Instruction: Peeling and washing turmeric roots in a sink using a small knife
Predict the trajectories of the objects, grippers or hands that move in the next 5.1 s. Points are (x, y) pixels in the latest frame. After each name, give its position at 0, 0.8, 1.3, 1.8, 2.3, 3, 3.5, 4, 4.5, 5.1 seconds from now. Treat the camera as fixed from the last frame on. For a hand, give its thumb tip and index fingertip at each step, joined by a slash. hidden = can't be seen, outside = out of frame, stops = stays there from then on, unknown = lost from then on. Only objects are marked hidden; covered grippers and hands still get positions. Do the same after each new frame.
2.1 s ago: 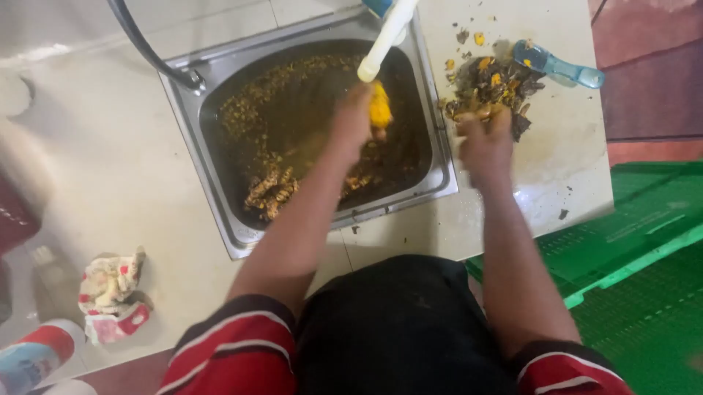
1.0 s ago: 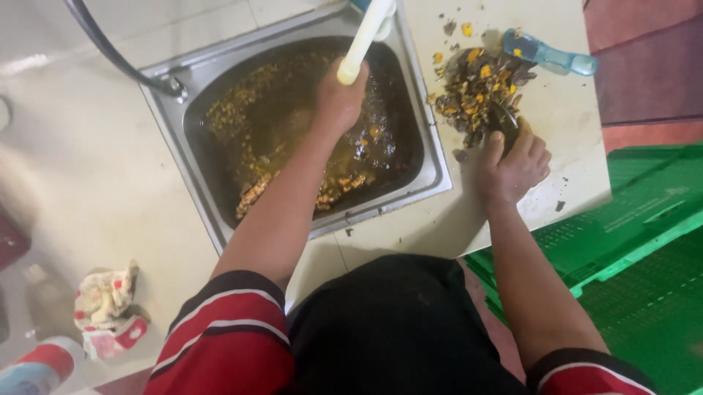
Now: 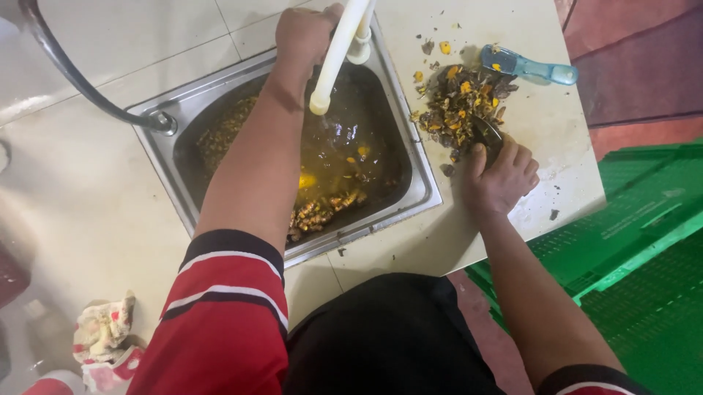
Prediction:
small knife: (487, 135) (485, 136) (490, 139) (491, 134) (490, 133) (499, 132) (386, 157) (360, 171) (385, 169) (379, 168)
stubby turmeric root: hidden hidden hidden hidden hidden (332, 166) (355, 160) (362, 174) (375, 175) (363, 166)
heap of unpeeled turmeric roots: (317, 212) (317, 212) (317, 212) (319, 209) (287, 202) (262, 211) stops
left hand: (339, 8)/(333, 37) (325, 82)/(329, 76) (364, 119)/(360, 122) (359, 187)/(343, 163) (259, 184)/(257, 152) (351, 179)/(338, 154) (340, 136)/(364, 139) (357, 150)/(362, 144) (368, 151)/(372, 144) (349, 144)/(358, 149)
right hand: (481, 147)/(503, 140) (480, 148)/(504, 139) (480, 149)/(505, 144) (485, 145)/(508, 137) (482, 144)/(504, 139) (502, 154)/(520, 126) (406, 167)/(393, 138) (373, 184)/(366, 158) (395, 175)/(380, 160) (456, 156)/(457, 120)

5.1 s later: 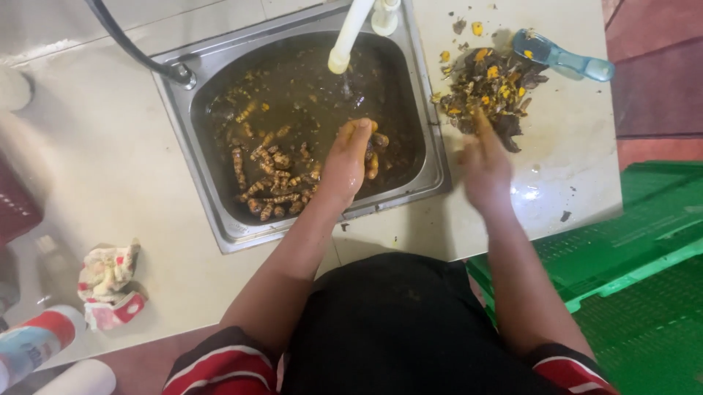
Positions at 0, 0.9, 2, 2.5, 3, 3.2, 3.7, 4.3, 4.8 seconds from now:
small knife: (392, 149) (383, 146) (418, 144) (361, 160) (380, 147) (378, 148) (372, 150) (365, 153) (381, 144)
stubby turmeric root: (376, 146) (380, 158) (356, 141) (365, 145) (376, 149) (365, 136) (365, 146) (371, 144) (379, 146)
left hand: (365, 121)/(374, 129) (370, 132)/(382, 140) (348, 118)/(361, 129) (356, 118)/(365, 123) (374, 122)/(386, 135) (350, 116)/(368, 117) (351, 111)/(362, 132) (354, 131)/(371, 136) (352, 137)/(362, 140)
right hand: (472, 146)/(479, 109) (395, 163)/(393, 140) (424, 156)/(427, 123) (378, 180)/(373, 144) (390, 163)/(389, 146) (438, 150)/(456, 115) (457, 149)/(475, 107) (381, 173)/(382, 135) (386, 162)/(385, 136)

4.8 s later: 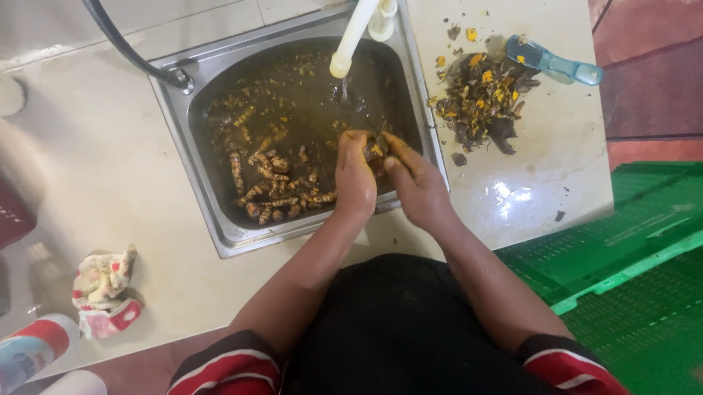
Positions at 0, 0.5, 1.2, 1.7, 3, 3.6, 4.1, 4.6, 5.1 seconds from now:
small knife: (380, 145) (374, 151) (366, 160) (374, 153) (387, 136) (380, 134) (396, 135) (411, 135) (376, 111)
stubby turmeric root: (377, 148) (360, 143) (368, 148) (372, 163) (365, 113) (373, 127) (350, 105) (352, 111) (366, 121)
left hand: (351, 139)/(361, 142) (350, 116)/(367, 121) (361, 120)/(378, 136) (368, 128)/(383, 142) (363, 81)/(377, 106) (381, 103)/(387, 122) (338, 82)/(366, 91) (350, 77)/(349, 92) (356, 86)/(376, 98)
right hand: (385, 163)/(384, 137) (466, 146)/(494, 111) (381, 176)/(377, 149) (388, 172)/(383, 148) (402, 163)/(403, 118) (391, 155)/(385, 128) (499, 139)/(504, 105) (413, 146)/(403, 130) (357, 143)/(388, 123)

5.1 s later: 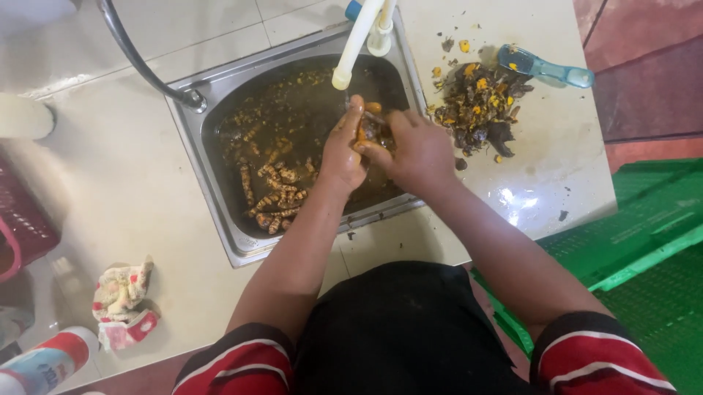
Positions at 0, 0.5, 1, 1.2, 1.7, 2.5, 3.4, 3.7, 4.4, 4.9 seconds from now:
small knife: (377, 120) (368, 140) (361, 160) (358, 167) (496, 141) (359, 145) (367, 150) (370, 152) (383, 137) (393, 126)
stubby turmeric root: (368, 129) (356, 148) (352, 159) (359, 151) (352, 112) (356, 130) (363, 144) (366, 143) (350, 113) (374, 125)
left hand: (357, 97)/(377, 107) (347, 116)/(366, 130) (350, 125)/(367, 144) (354, 120)/(369, 140) (347, 90)/(358, 94) (345, 106)/(360, 123) (364, 120)/(371, 131) (374, 120)/(375, 137) (334, 81)/(360, 111) (374, 91)/(391, 115)
right hand: (360, 150)/(389, 131) (349, 173)/(375, 161) (346, 184)/(366, 171) (351, 177)/(369, 169) (474, 155)/(505, 142) (351, 155)/(369, 148) (361, 164)/(379, 147) (360, 160)/(380, 153) (423, 138)/(434, 148) (373, 151)/(401, 132)

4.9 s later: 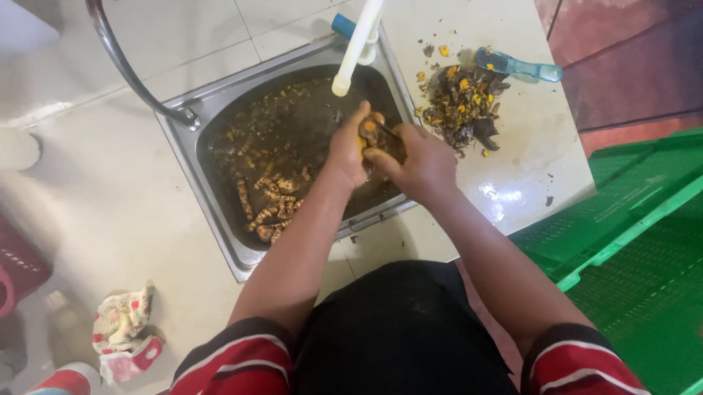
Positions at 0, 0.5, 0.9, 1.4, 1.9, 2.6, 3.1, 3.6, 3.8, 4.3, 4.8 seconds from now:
small knife: (387, 131) (380, 142) (378, 151) (373, 154) (477, 133) (397, 148) (357, 145) (356, 148) (357, 148) (357, 153) (368, 146)
stubby turmeric root: (369, 131) (371, 138) (373, 142) (372, 146) (341, 110) (353, 125) (357, 132) (359, 137) (358, 138) (357, 142) (366, 152)
left hand: (367, 99)/(384, 120) (364, 114)/(378, 133) (370, 116)/(381, 139) (368, 109)/(373, 130) (344, 82)/(339, 82) (350, 93)/(370, 96) (348, 101)/(372, 111) (345, 109)/(370, 122) (349, 110)/(372, 120) (343, 109)/(378, 113) (350, 118)/(384, 129)
right hand: (371, 156)/(395, 136) (371, 157)/(390, 146) (373, 158)/(390, 148) (376, 161)/(388, 156) (469, 160)/(486, 122) (407, 161)/(405, 132) (367, 161)/(368, 126) (368, 164)/(369, 134) (366, 163)/(363, 139) (369, 170)/(367, 139) (374, 159)/(372, 141)

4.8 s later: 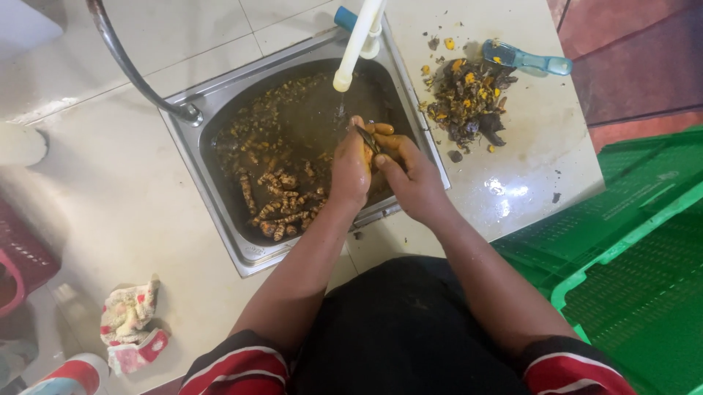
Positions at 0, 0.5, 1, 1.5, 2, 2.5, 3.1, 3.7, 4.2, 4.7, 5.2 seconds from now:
small knife: (371, 143) (378, 138) (371, 139) (364, 139) (369, 147) (374, 154) (368, 148) (367, 154) (366, 158) (376, 155) hidden
stubby turmeric root: (369, 148) (375, 148) (340, 115) (364, 128) (364, 132) (367, 129) (368, 141) (356, 140) (366, 143) (373, 144) (373, 139)
left hand: (353, 114)/(388, 125) (366, 114)/(400, 128) (327, 84)/(347, 103) (357, 99)/(371, 122) (341, 103)/(377, 125) (363, 105)/(372, 125) (371, 117)/(378, 130) (348, 106)/(367, 130) (368, 119)/(378, 138) (375, 125)/(386, 138) (368, 110)/(376, 132)
right hand: (377, 156)/(375, 137) (382, 155)/(379, 141) (466, 144)/(475, 120) (377, 155)/(372, 125) (419, 137)/(429, 105) (383, 169)/(397, 125) (378, 166)/(379, 143) (460, 137)/(477, 114) (378, 172)/(377, 147) (383, 174)/(379, 149) (418, 146)/(425, 120)

